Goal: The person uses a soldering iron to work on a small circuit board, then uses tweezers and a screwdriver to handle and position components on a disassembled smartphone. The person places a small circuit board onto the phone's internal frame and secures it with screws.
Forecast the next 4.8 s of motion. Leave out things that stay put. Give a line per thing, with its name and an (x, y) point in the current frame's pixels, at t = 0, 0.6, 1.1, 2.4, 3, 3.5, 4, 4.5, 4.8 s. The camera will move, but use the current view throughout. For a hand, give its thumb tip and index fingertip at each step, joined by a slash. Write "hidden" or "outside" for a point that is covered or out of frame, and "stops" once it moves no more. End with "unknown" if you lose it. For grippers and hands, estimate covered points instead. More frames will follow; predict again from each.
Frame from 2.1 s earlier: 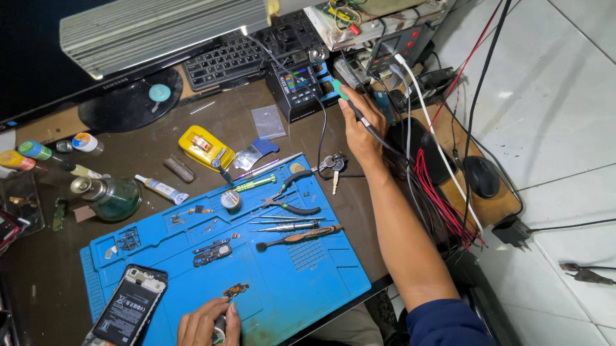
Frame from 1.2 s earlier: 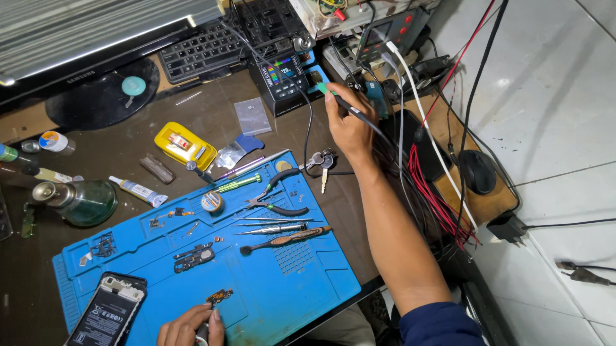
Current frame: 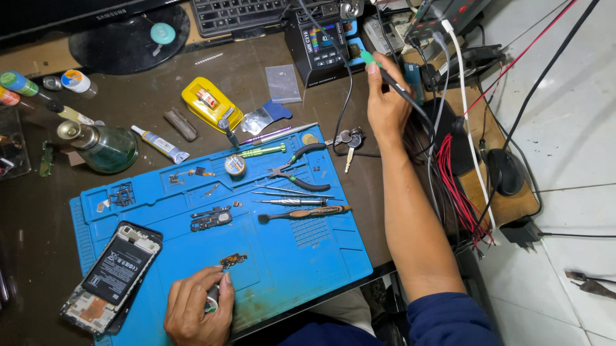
soldering iron with green grip: (377, 67) (378, 67) (377, 67) hidden (275, 292) (272, 293) stops
small solder wire spool with green and white label: (211, 300) (211, 299) (211, 299) (180, 309) hidden hidden hidden hidden hidden
left hand: (226, 272)/(224, 277) (227, 272)/(224, 276) (226, 273)/(224, 276) (189, 280)/(188, 284) (198, 282)/(195, 291) (200, 277)/(198, 283) (199, 282)/(198, 286) (198, 279)/(200, 282) (198, 277)/(200, 281)
right hand: (372, 66)/(374, 56) (379, 65)/(375, 56) (372, 65)/(373, 55) (427, 122)/(411, 110) (270, 299)/(271, 280) (258, 296)/(263, 276) stops

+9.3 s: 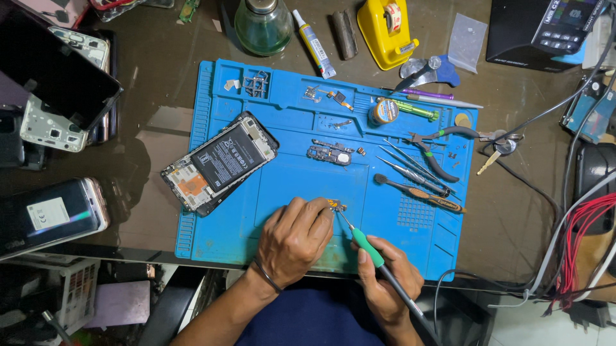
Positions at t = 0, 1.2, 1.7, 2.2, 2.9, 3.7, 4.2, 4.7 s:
soldering iron with green grip: (376, 259) (373, 258) (373, 258) (379, 262) (385, 262) outside outside outside
small solder wire spool with green and white label: hidden hidden hidden hidden (307, 236) (272, 228) stops
left hand: (326, 210)/(327, 213) (327, 212)/(329, 212) (327, 212)/(329, 212) (325, 212)/(329, 213) (326, 210)/(322, 212) (293, 211)/(289, 209) (290, 209)/(288, 208) (288, 208)/(286, 208)
right hand: (362, 251)/(371, 237) (360, 251)/(370, 238) (360, 251)/(369, 239) (367, 255)/(375, 243) (369, 254)/(379, 241) outside outside outside

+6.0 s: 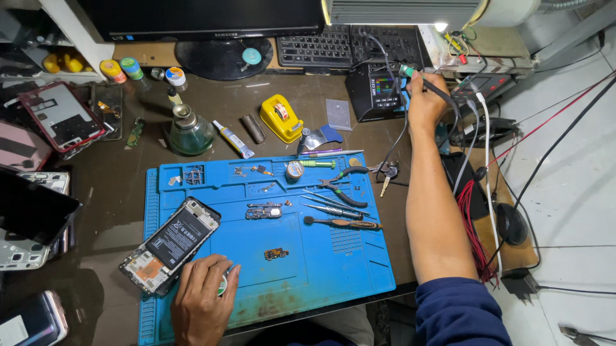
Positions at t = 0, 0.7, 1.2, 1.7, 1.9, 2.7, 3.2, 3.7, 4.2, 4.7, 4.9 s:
small solder wire spool with green and white label: (222, 285) hidden hidden hidden hidden (214, 275) stops
small circuit board: (276, 254) (276, 254) (267, 263) (271, 265) (274, 266) (267, 268) (270, 263) stops
small brush with orange and black handle: (343, 223) (343, 223) (343, 223) (343, 223) (343, 223) (343, 246) (321, 267) (315, 258) (313, 257) (320, 241) (316, 261)
left hand: (238, 269)/(231, 264) (243, 262)/(240, 254) (257, 263)/(256, 267) (255, 273)/(253, 269) (263, 271)/(263, 258) (269, 282)/(262, 261) (266, 278)/(273, 277) (261, 277)/(269, 275) (261, 277)/(271, 274) (270, 278)/(269, 270) (257, 267)/(273, 249)
right hand: (418, 74)/(416, 77) (433, 128)/(422, 115) (354, 237)/(353, 217) (325, 264)/(320, 253) (335, 251)/(331, 243) (339, 248)/(337, 239) (335, 264)/(310, 262) (325, 253)/(302, 254) (319, 249)/(301, 251) (336, 237)/(311, 240) (326, 254)/(305, 257)

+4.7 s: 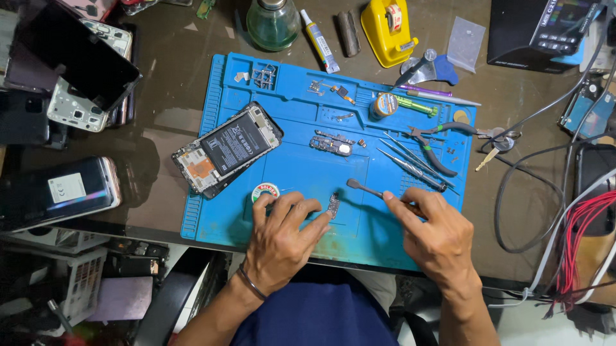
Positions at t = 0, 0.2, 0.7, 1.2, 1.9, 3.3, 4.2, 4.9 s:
small solder wire spool with green and white label: (265, 196) (265, 196) (265, 196) (265, 196) (265, 196) (265, 196) (233, 149) (220, 148)
small circuit board: (333, 206) (333, 210) (333, 210) (335, 205) (375, 187) (360, 182) (348, 187) (351, 194)
small brush with orange and black handle: (390, 198) (378, 219) (373, 231) (412, 208) (423, 214) stops
left hand: (325, 222)/(328, 214) (315, 206)/(340, 193) (307, 210)/(343, 190) (332, 219)/(338, 187) (362, 186)/(365, 182) (317, 202)/(317, 170) (240, 149)/(236, 119) (342, 187)/(345, 177)
right hand: (415, 202)/(385, 196) (396, 218)/(372, 214) (393, 233)/(370, 227) (417, 217)/(412, 204) (385, 199)/(389, 185) (362, 194)/(371, 178) (349, 196)/(359, 184) (347, 203)/(360, 192)

